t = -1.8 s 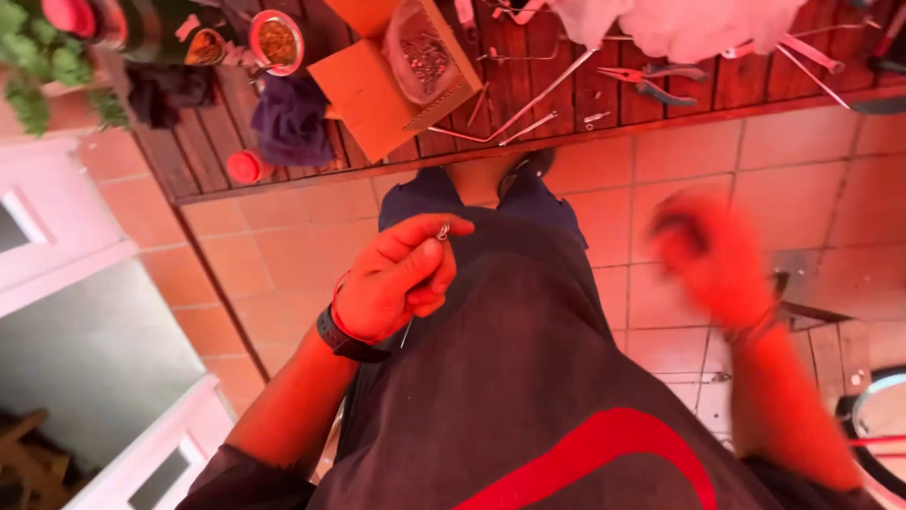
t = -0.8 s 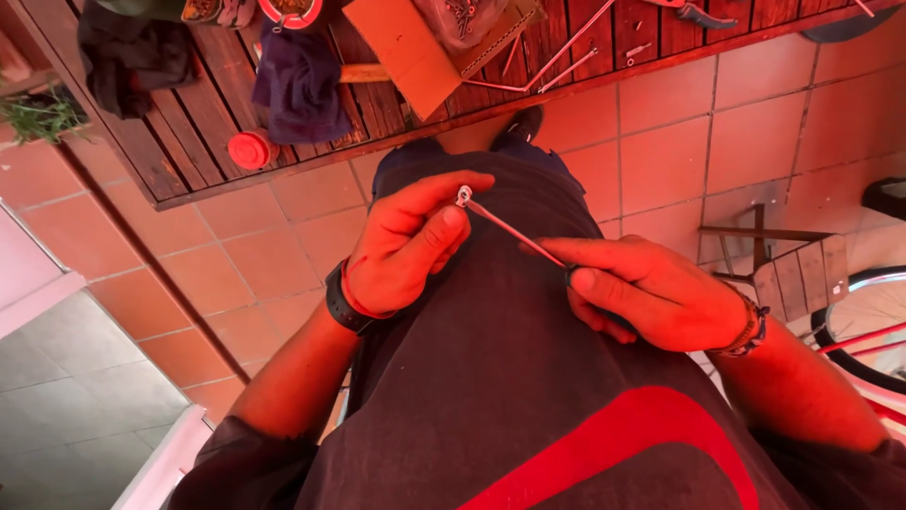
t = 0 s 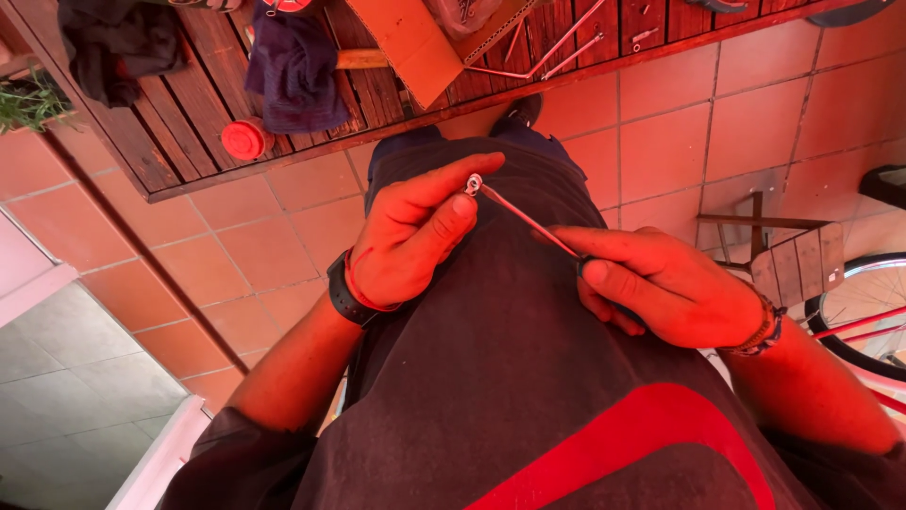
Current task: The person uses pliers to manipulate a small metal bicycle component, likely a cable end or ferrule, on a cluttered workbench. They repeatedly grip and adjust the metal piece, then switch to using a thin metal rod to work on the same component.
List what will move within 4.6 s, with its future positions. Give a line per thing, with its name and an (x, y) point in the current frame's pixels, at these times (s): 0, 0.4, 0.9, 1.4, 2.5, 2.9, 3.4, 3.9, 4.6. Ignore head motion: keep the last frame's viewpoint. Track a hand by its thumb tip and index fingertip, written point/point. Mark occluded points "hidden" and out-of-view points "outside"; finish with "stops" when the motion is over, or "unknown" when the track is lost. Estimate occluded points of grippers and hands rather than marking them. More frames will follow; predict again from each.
thin metal rod with looped end: (473, 186) (485, 204) (490, 294) (488, 305) (443, 263) (438, 262) (441, 267) (450, 278) (441, 254)
flathead screwdriver with dark handle: (572, 254) (598, 263) (591, 310) (569, 318) (530, 300) (522, 301) (525, 307) (528, 309) (528, 299)
left hand: (467, 203)/(497, 161) (487, 220)/(508, 191) (480, 306)/(503, 284) (478, 316)/(501, 294) (435, 276)/(466, 254) (428, 275)/(461, 251) (434, 278)/(462, 257) (446, 286)/(472, 262) (434, 270)/(453, 247)
right hand: (598, 272)/(545, 230) (625, 281)/(571, 242) (622, 333)/(569, 296) (609, 349)/(562, 304) (548, 318)/(507, 289) (542, 313)/(499, 290) (545, 315)/(502, 304) (544, 321)/(505, 302) (540, 322)/(506, 285)

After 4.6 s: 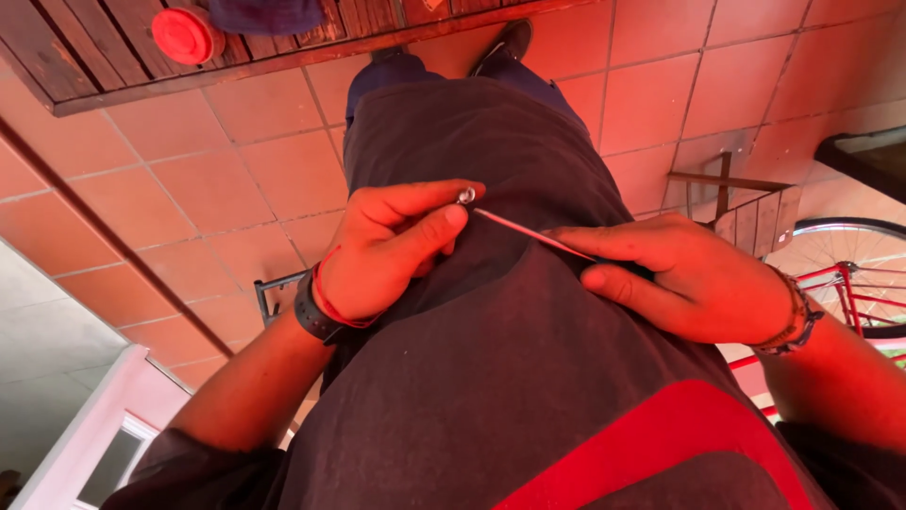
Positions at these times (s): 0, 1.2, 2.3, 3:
thin metal rod with looped end: (466, 197) (462, 180) (454, 178) (433, 143)
flathead screwdriver with dark handle: (580, 255) (557, 230) (545, 243) (586, 207)
left hand: (459, 216)/(479, 189) (458, 194)/(470, 157) (458, 196)/(469, 163) (425, 166)/(438, 176)
right hand: (592, 282)/(545, 237) (572, 235)/(524, 227) (559, 245)/(507, 236) (589, 225)/(549, 200)

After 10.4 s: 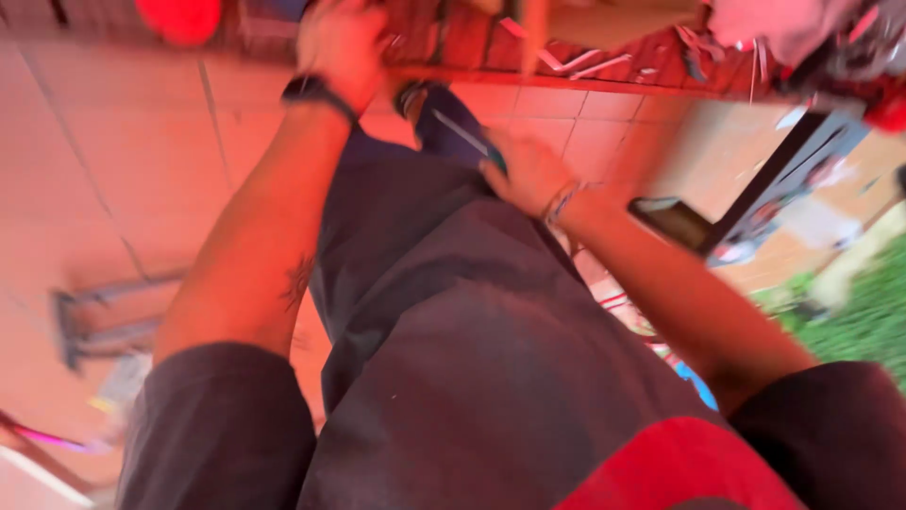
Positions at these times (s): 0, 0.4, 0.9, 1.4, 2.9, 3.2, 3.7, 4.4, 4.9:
thin metal rod with looped end: hidden (339, 25) (369, 110) hidden (765, 168) (764, 174) (759, 198) (651, 175) (586, 187)
flathead screwdriver with dark handle: (484, 150) (576, 220) (615, 129) (636, 57) (764, 141) (809, 224) (801, 237) (676, 130) (707, 69)
left hand: (382, 36)/(372, 38) (345, 37)/(349, 16) (386, 106)/(385, 88) (504, 162)/(492, 155) (762, 188)/(774, 150) (764, 192)/(776, 144) (772, 173)/(779, 175) (653, 193)/(645, 177) (592, 205)/(583, 186)
right hand: (485, 164)/(481, 131) (569, 221)/(565, 220) (607, 145)/(620, 121) (632, 70)/(642, 49) (751, 174)/(777, 135) (809, 251)/(827, 216) (789, 270)/(811, 226) (670, 151)/(687, 123) (713, 86)/(716, 65)

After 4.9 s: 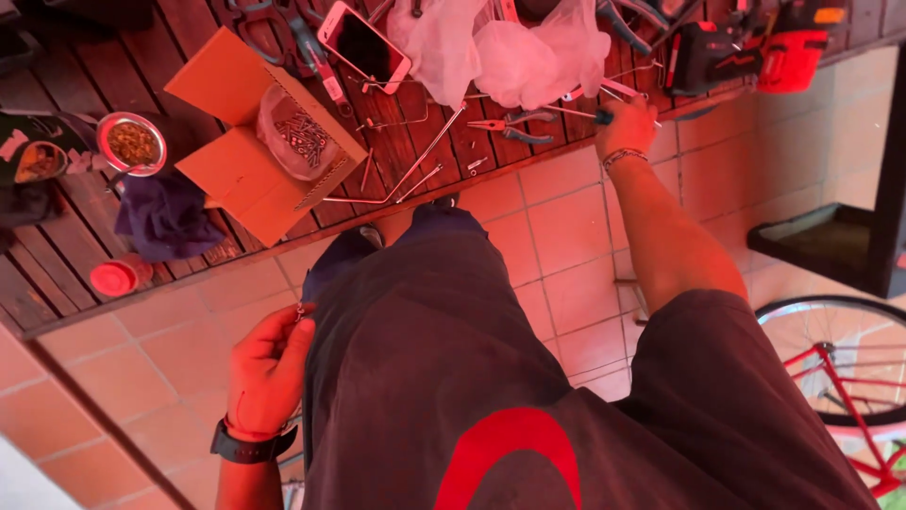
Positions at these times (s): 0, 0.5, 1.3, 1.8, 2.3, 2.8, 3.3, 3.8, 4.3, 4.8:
thin metal rod with looped end: (302, 312) (340, 290) (336, 303) (258, 331) (231, 329) (284, 252) (312, 196) (272, 266) (223, 313) (192, 382)
needle-nose pliers: (510, 127) (510, 127) (382, 278) (300, 309) (302, 300) (334, 245) (336, 201) (325, 278) (338, 302) (312, 344)
left hand: (308, 325)/(311, 309) (351, 301)/(350, 286) (331, 315)/(327, 286) (259, 341)/(254, 319) (230, 334)/(248, 329) (278, 258)/(299, 274) (315, 201)/(335, 215) (263, 272)/(297, 279) (213, 328)/(256, 330) (170, 400)/(220, 416)
right hand: (607, 126)/(599, 108) (529, 144)/(535, 111) (385, 284)/(357, 242) (322, 300)/(292, 272) (333, 293)/(312, 281) (342, 250)/(349, 243) (373, 203)/(367, 190) (333, 291)/(327, 269) (333, 307)/(323, 264) (336, 322)/(302, 285)

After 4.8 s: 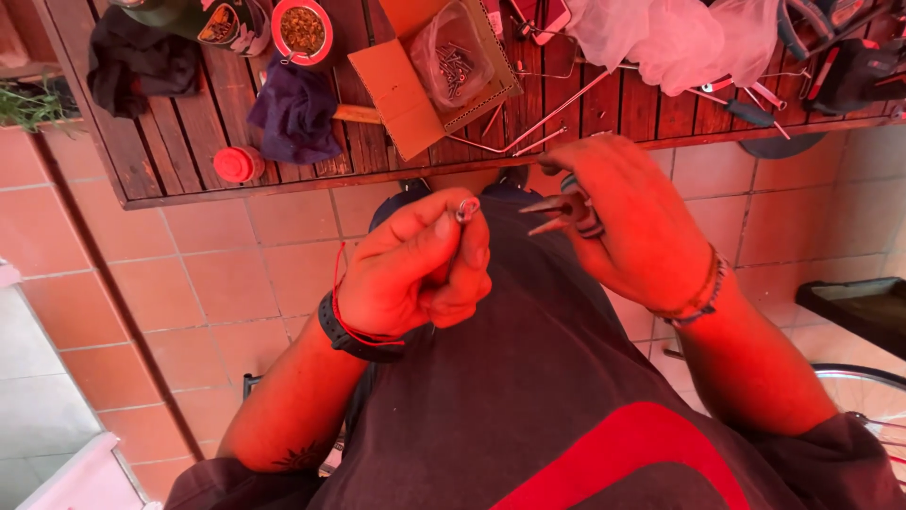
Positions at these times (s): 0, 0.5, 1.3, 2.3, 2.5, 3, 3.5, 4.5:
thin metal rod with looped end: (464, 213) (489, 237) (490, 250) (503, 266) (497, 250) (475, 201) (480, 245) (487, 255)
needle-nose pliers: (569, 210) (560, 226) (544, 236) (547, 257) (539, 248) (521, 203) (534, 255) (520, 268)
left hand: (449, 222)/(472, 256) (474, 240)/(484, 275) (479, 252)/(495, 287) (493, 267)/(514, 298) (490, 258)/(510, 273) (473, 219)/(500, 239) (478, 261)/(495, 264) (482, 271)/(477, 272)
right hand: (558, 210)/(541, 162) (560, 237)/(531, 178) (551, 245)/(513, 195) (523, 251)/(541, 248) (521, 246)/(539, 241) (524, 205)/(534, 199) (517, 272)/(542, 259) (503, 285)/(501, 238)

